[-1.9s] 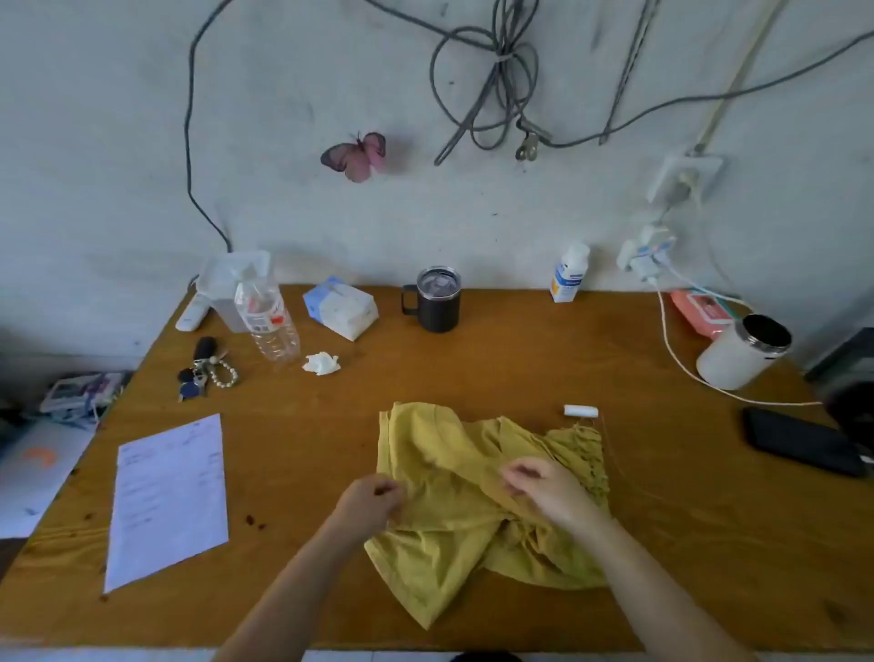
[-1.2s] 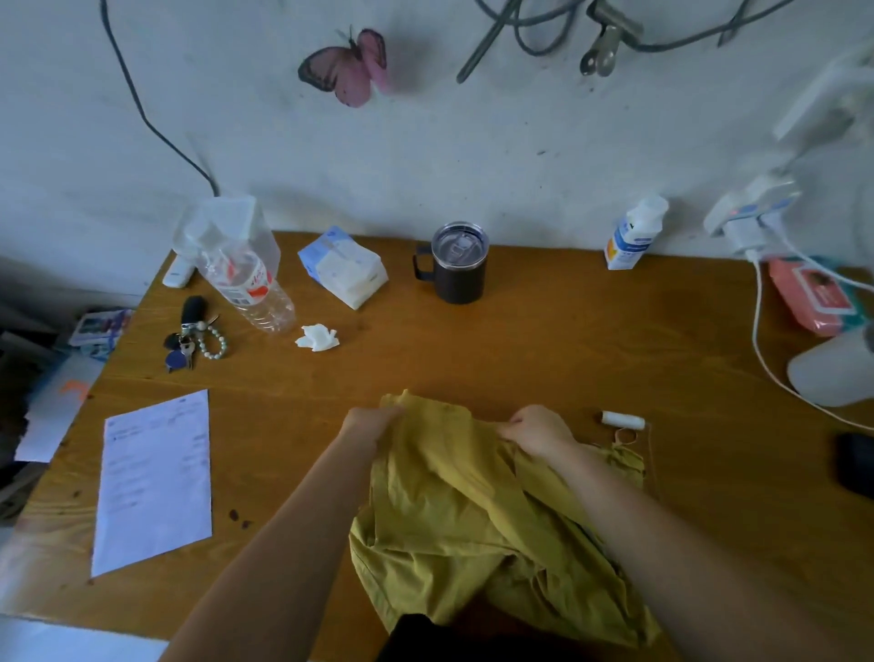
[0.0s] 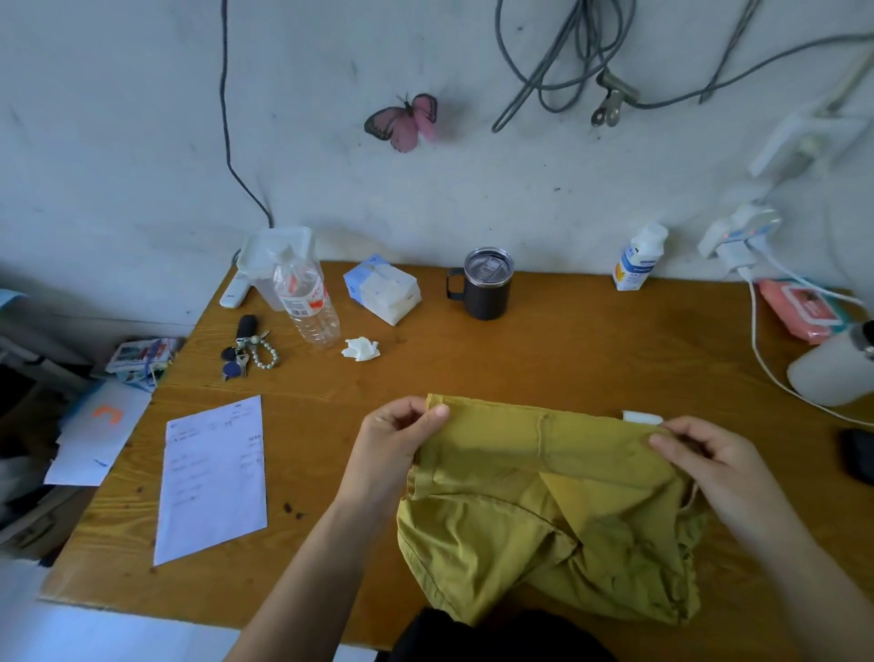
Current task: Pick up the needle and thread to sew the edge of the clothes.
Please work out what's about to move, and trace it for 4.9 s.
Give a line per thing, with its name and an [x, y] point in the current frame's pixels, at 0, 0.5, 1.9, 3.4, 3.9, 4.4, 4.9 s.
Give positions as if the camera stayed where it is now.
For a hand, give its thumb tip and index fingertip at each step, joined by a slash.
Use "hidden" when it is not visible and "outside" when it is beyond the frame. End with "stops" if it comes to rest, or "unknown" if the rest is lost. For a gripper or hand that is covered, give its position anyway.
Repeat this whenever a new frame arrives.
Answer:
mustard yellow shorts: [546, 505] [559, 517] [583, 526] [573, 529] [584, 510] [595, 496] [598, 494]
left hand: [450, 409]/[448, 426] [412, 400]/[432, 420] [541, 385]/[550, 419] [583, 490]/[591, 503] [573, 458]/[575, 467] [577, 455]/[580, 466] [583, 455]/[587, 468]
right hand: [648, 437]/[638, 439] [656, 442]/[656, 454] [618, 419]/[608, 416] [588, 495]/[585, 496] [692, 423]/[685, 416] [652, 415]/[647, 409] [651, 435]/[651, 417]

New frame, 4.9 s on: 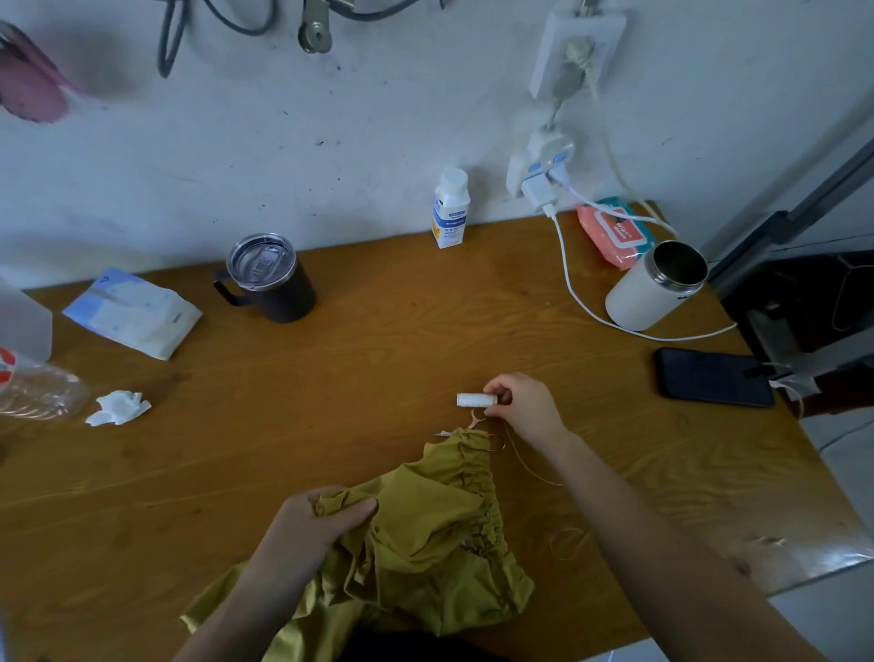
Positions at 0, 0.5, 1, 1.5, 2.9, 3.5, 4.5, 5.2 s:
mustard yellow shorts: [396, 549] [393, 556] [389, 560] [388, 561] [364, 575] outside outside outside
sewing needle with thread: [500, 400] [498, 401] [492, 409] [495, 415] [458, 379] [314, 521] outside [260, 619]
small white thread spool: [477, 400] [475, 398] [472, 398] [475, 406] [463, 412] stops
left hand: [378, 501]/[387, 513] [375, 502]/[385, 511] [375, 504]/[382, 511] [373, 506]/[382, 515] [317, 497]/[336, 502] [206, 602]/[240, 598] outside outside
right hand: [485, 411]/[484, 390] [495, 391]/[491, 392] [492, 400]/[489, 397] [496, 403]/[494, 412] [466, 374]/[449, 385] [338, 521]/[311, 566] outside/[179, 638] [251, 621]/[209, 558]

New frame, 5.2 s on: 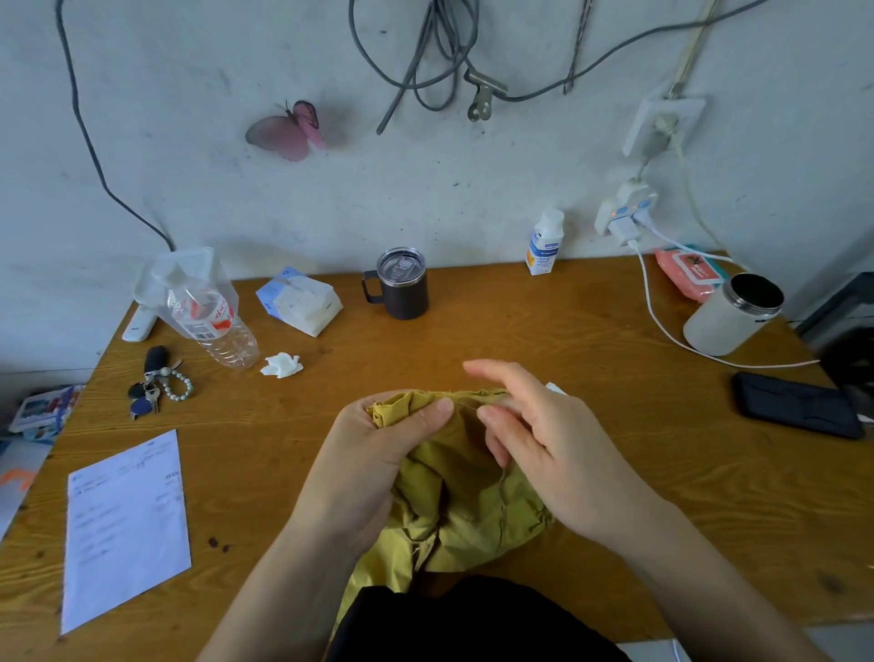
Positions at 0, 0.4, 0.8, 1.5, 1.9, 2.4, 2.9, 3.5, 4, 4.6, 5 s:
sewing needle with thread: [481, 401] [471, 396] [469, 398] [473, 395] [479, 393] [476, 395] [472, 388] [463, 392] [444, 392] [471, 354] [571, 335]
left hand: [454, 404]/[473, 412] [455, 398]/[467, 403] [464, 403]/[473, 402] [464, 396]/[474, 405] [467, 401]/[485, 414] [480, 410]/[491, 426] [459, 392]/[485, 399] [464, 399]/[481, 404] [466, 406]/[476, 415] [458, 413]/[466, 439] [420, 400]/[436, 413]
right hand: [474, 402]/[447, 371] [472, 397]/[462, 412] [466, 400]/[461, 402] [478, 396]/[463, 414] [485, 390]/[467, 411] [480, 393]/[466, 405] [479, 397]/[477, 396] [459, 390]/[461, 361] [448, 375]/[444, 382] [473, 347]/[456, 367] [563, 346]/[555, 357]

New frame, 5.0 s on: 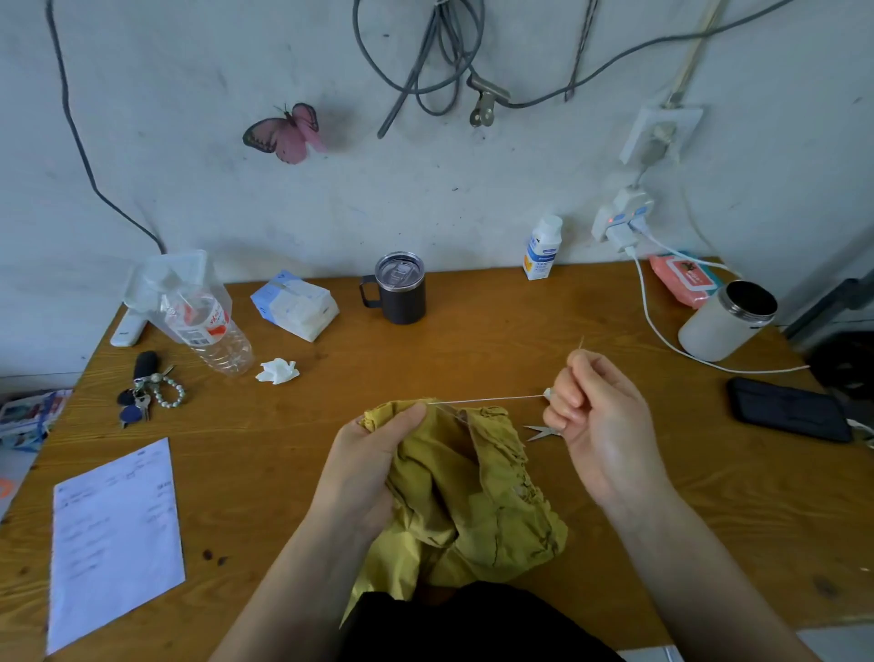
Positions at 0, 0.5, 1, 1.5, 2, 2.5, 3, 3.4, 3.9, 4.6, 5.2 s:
mustard yellow shorts: [451, 502] [425, 499] [419, 498] [416, 498] [413, 494] [428, 496] [434, 493] [437, 494] [439, 497] [450, 502] [450, 495]
sewing needle with thread: [580, 345] [660, 348] [707, 356] [756, 371] [763, 380] [633, 339] [451, 396] [454, 397] [460, 402] [465, 401] [474, 404]
left hand: [427, 411]/[444, 424] [377, 396]/[386, 408] [364, 394]/[369, 403] [362, 392]/[367, 400] [357, 387]/[363, 398] [395, 391]/[411, 401] [432, 395]/[451, 401] [441, 398]/[456, 407] [443, 400]/[455, 412] [452, 399]/[465, 412] [457, 405]/[471, 416]
right hand: [572, 356]/[566, 368] [664, 351]/[657, 351] [704, 358]/[702, 347] [756, 375]/[755, 362] [760, 382]/[762, 368] [630, 349]/[616, 351] [459, 399]/[451, 411] [460, 401]/[458, 413] [465, 404]/[440, 406] [466, 401]/[459, 411] [475, 408]/[470, 425]

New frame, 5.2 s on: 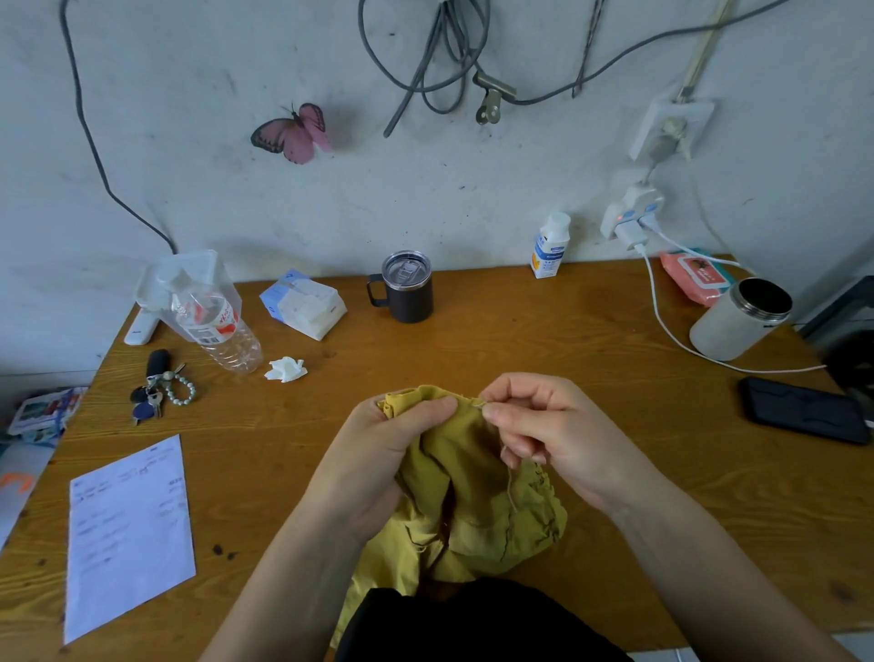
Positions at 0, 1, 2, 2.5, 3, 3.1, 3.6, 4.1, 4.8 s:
mustard yellow shorts: [453, 494] [468, 499] [451, 510] [450, 500] [418, 493] [414, 489] [397, 484] [411, 484] [429, 483]
sewing needle with thread: [478, 403] [467, 411] [461, 408] [561, 328] [688, 341] [700, 344] [747, 369] [669, 355] [452, 385]
left hand: [460, 404]/[475, 415] [480, 417]/[500, 433] [476, 413]/[477, 441] [420, 404]/[438, 425] [363, 381]/[380, 394] [357, 379]/[370, 389] [340, 372]/[348, 378] [372, 371]/[396, 380] [429, 381]/[450, 386]
right hand: [479, 407]/[473, 424] [471, 408]/[466, 403] [471, 393]/[464, 405] [558, 337]/[547, 349] [690, 341]/[685, 344] [702, 347]/[700, 348] [748, 373]/[737, 364] [669, 355]/[659, 358] [457, 386]/[449, 389]

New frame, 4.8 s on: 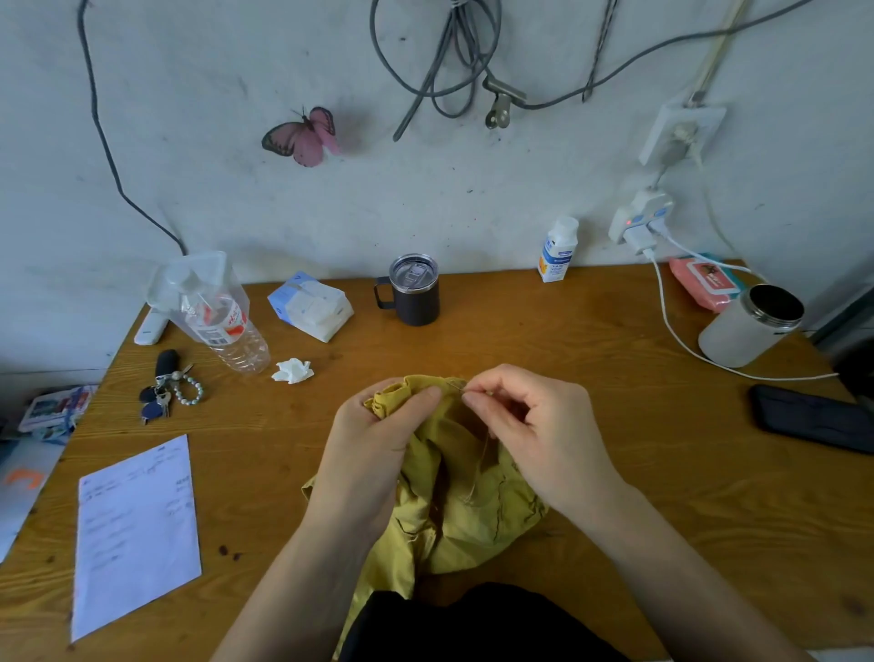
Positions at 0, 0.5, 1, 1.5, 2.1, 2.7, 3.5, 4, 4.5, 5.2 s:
mustard yellow shorts: [437, 489] [437, 487] [437, 490] [441, 497] [444, 493] [464, 493] [462, 497] [457, 503] [449, 504] [450, 505]
sewing needle with thread: [460, 390] [459, 391] [465, 403] [463, 402] [476, 410] [481, 412] [476, 406] [467, 406] stops
left hand: [437, 386]/[458, 391] [439, 386]/[457, 392] [442, 395]/[455, 402] [449, 397]/[456, 413] [455, 400]/[469, 416] [479, 418]/[497, 426] [468, 409]/[487, 416] [479, 413]/[486, 430] [472, 407]/[470, 444] [471, 405]/[464, 442]
right hand: [465, 392]/[457, 394] [461, 393]/[457, 397] [465, 405]/[444, 374] [462, 404]/[457, 414] [474, 413]/[472, 429] [478, 418]/[485, 436] [478, 405]/[479, 393] [474, 387]/[469, 396] stops

